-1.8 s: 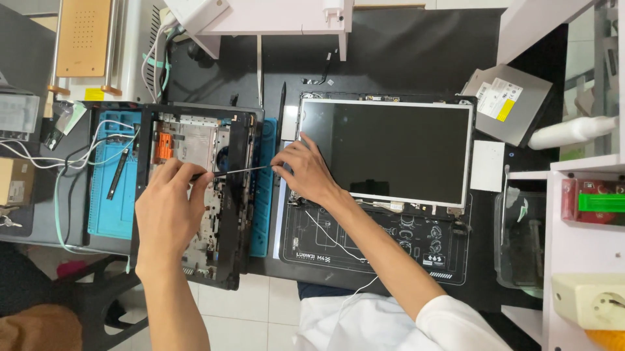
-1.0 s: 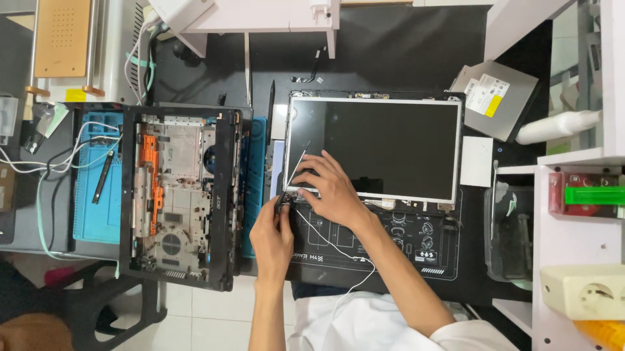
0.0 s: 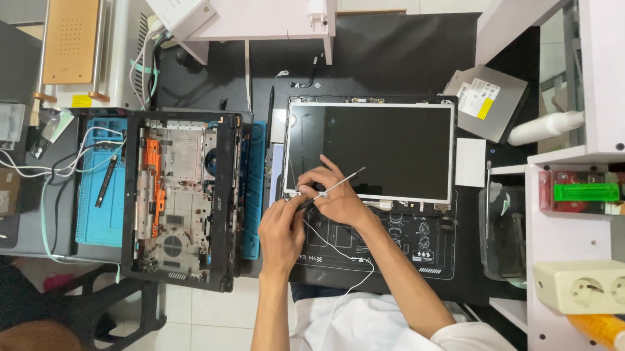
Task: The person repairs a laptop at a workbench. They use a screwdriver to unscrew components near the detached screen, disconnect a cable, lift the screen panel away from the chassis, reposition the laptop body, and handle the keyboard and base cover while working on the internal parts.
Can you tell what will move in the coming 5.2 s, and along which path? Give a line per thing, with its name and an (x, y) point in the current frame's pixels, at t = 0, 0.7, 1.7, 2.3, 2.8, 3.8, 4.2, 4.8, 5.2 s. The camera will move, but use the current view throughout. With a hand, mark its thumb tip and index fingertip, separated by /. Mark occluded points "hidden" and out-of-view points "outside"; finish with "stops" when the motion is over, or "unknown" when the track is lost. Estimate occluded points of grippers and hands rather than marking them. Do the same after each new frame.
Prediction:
black-handled screwdriver: (318, 195) (349, 216) (277, 189) (269, 186) (314, 185) (431, 184) (464, 199) hidden hidden
left hand: (299, 211)/(302, 197) (335, 223)/(334, 209) (266, 205)/(266, 195) (271, 198)/(266, 192) (365, 204)/(364, 196) (408, 200)/(426, 186) (439, 209)/(445, 200) (459, 205)/(460, 199) (456, 209)/(459, 205)
right hand: (302, 190)/(301, 187) (331, 198)/(331, 200) (274, 190)/(279, 188) (279, 195)/(274, 187) (453, 217)/(457, 203) (451, 223)/(456, 208) (451, 221)/(454, 207) (447, 224)/(456, 209) (446, 223)/(451, 213)

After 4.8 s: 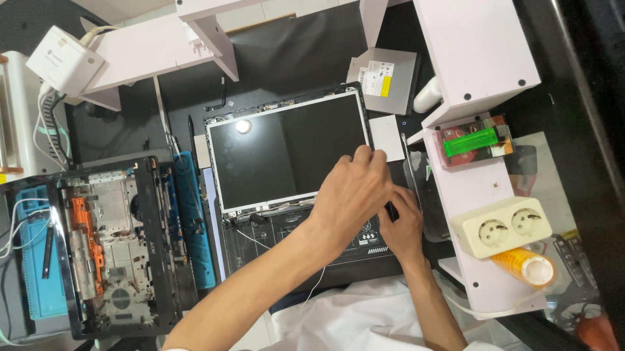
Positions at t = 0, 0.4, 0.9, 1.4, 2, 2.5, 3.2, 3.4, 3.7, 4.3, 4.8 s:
black-handled screwdriver: hidden hidden hidden hidden hidden hidden (347, 177) (326, 185) (305, 203) (157, 222) (180, 231)
left hand: (367, 189)/(365, 183) (367, 193)/(368, 189) (372, 193)/(372, 186) (370, 189)/(370, 182) (367, 189)/(363, 188) (366, 184)/(367, 176) (333, 181)/(332, 171) (318, 182)/(308, 179) (300, 204)/(291, 201) (163, 238)/(176, 245) (175, 243)/(189, 249)
right hand: (381, 206)/(384, 190) (379, 206)/(380, 194) (381, 207)/(381, 194) (381, 207)/(382, 193) (377, 206)/(380, 192) (375, 206)/(380, 195) (374, 209)/(377, 194) (374, 203)/(380, 186) (362, 206)/(365, 198) (247, 207)/(243, 200) (229, 197)/(222, 179)

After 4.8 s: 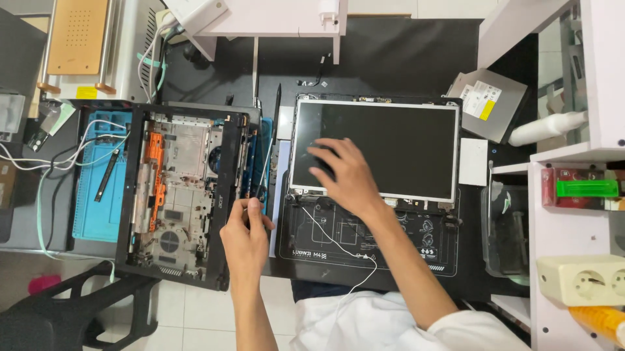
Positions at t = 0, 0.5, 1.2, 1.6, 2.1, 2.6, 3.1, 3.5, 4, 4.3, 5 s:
black-handled screwdriver: (259, 190) (363, 186) (371, 182) (415, 91) (451, 78) hidden hidden hidden hidden hidden hidden
left hand: (254, 200)/(260, 209) (349, 195)/(350, 195) (358, 189)/(357, 188) (410, 87)/(403, 90) (441, 65)/(441, 68) (471, 70)/(472, 70) (480, 53)/(479, 51) (482, 55)/(481, 51) (486, 61)/(484, 61) (473, 65)/(470, 65) (476, 64)/(475, 66)
right hand: (313, 171)/(311, 151) (435, 226)/(441, 212) (444, 212)/(457, 199) (437, 212)/(449, 209) stops

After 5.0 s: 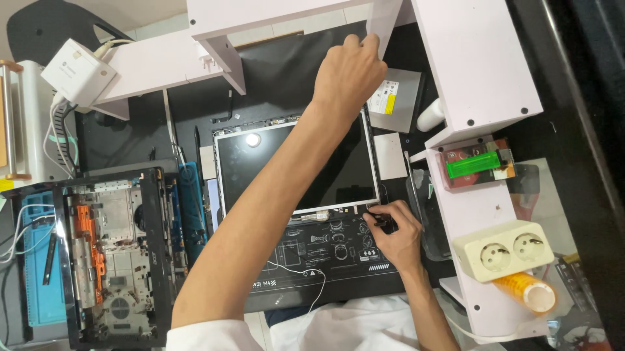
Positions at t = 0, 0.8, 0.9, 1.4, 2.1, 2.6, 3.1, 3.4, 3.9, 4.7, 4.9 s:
black-handled screwdriver: hidden hidden hidden hidden hidden (313, 110) (277, 200) (215, 232) (191, 262) (189, 276) (188, 277)
long metal hinge bracket: (375, 160) (375, 160) (375, 160) (375, 160) (375, 160) (375, 160) (373, 160) (366, 158) (293, 160) (164, 168) (168, 161)
left hand: (360, 70)/(360, 73) (353, 75)/(360, 68) (356, 72)/(354, 70) (356, 72)/(355, 74) (337, 77)/(336, 79) (306, 105)/(292, 109) (272, 212)/(273, 212) (218, 249)/(215, 248) (189, 273)/(188, 273) (188, 287)/(185, 280) (188, 289)/(185, 282)
right hand: (367, 215)/(373, 208) (367, 216)/(374, 208) (367, 215)/(373, 209) (367, 216)/(373, 209) (366, 218)/(374, 209) (368, 218)/(376, 211) (380, 213)/(389, 205) (371, 214)/(374, 208) (296, 225)/(293, 215) (196, 215)/(201, 212) (198, 213)/(201, 210)

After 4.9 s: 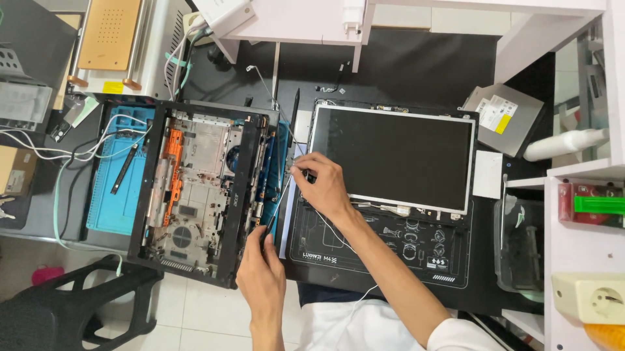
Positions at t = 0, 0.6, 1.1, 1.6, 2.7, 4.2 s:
black-handled screwdriver: (269, 225) (266, 226) (262, 229) (259, 229) (302, 190) (303, 185)
long metal hinge bracket: (278, 109) (270, 121) (262, 118) (264, 119) (404, 160) (471, 167)
left hand: (267, 236)/(263, 229) (263, 238)/(258, 230) (260, 239)/(256, 233) (257, 239)/(253, 234) (300, 199)/(294, 200) (300, 199)/(294, 202)
right hand: (294, 168)/(295, 166) (291, 175)/(289, 169) (292, 173)/(292, 167) (300, 170)/(297, 162) (423, 218)/(429, 210) (462, 224)/(464, 220)

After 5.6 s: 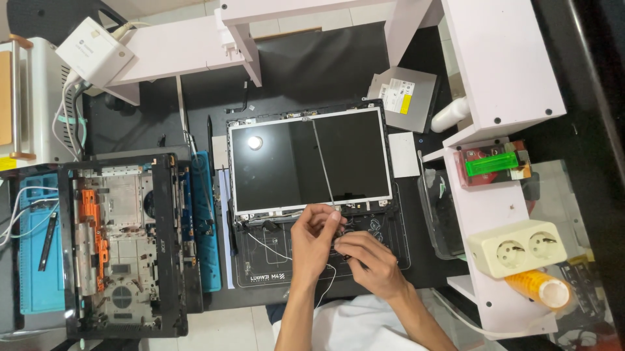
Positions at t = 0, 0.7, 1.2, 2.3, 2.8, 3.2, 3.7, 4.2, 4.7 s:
black-handled screwdriver: (231, 216) (231, 216) (231, 216) (226, 182) (213, 185) (214, 185) (219, 192) stops
long metal hinge bracket: (323, 168) (322, 174) (310, 181) (387, 152) (387, 153) (388, 153) stops
left hand: (338, 215)/(335, 214) (332, 216)/(336, 211) (326, 217)/(327, 213) (239, 199)/(239, 196) (221, 200)/(216, 204) (220, 197)/(212, 200) (278, 210)/(273, 203) (390, 229)/(386, 222) (385, 213)/(385, 208)
right hand: (350, 253)/(342, 247) (330, 261)/(332, 246) (325, 257)/(329, 247) (378, 204)/(383, 193) (383, 205)/(390, 189) (386, 210)/(391, 191) (386, 216)/(397, 193) (392, 214)/(400, 196) (392, 213)/(402, 195)

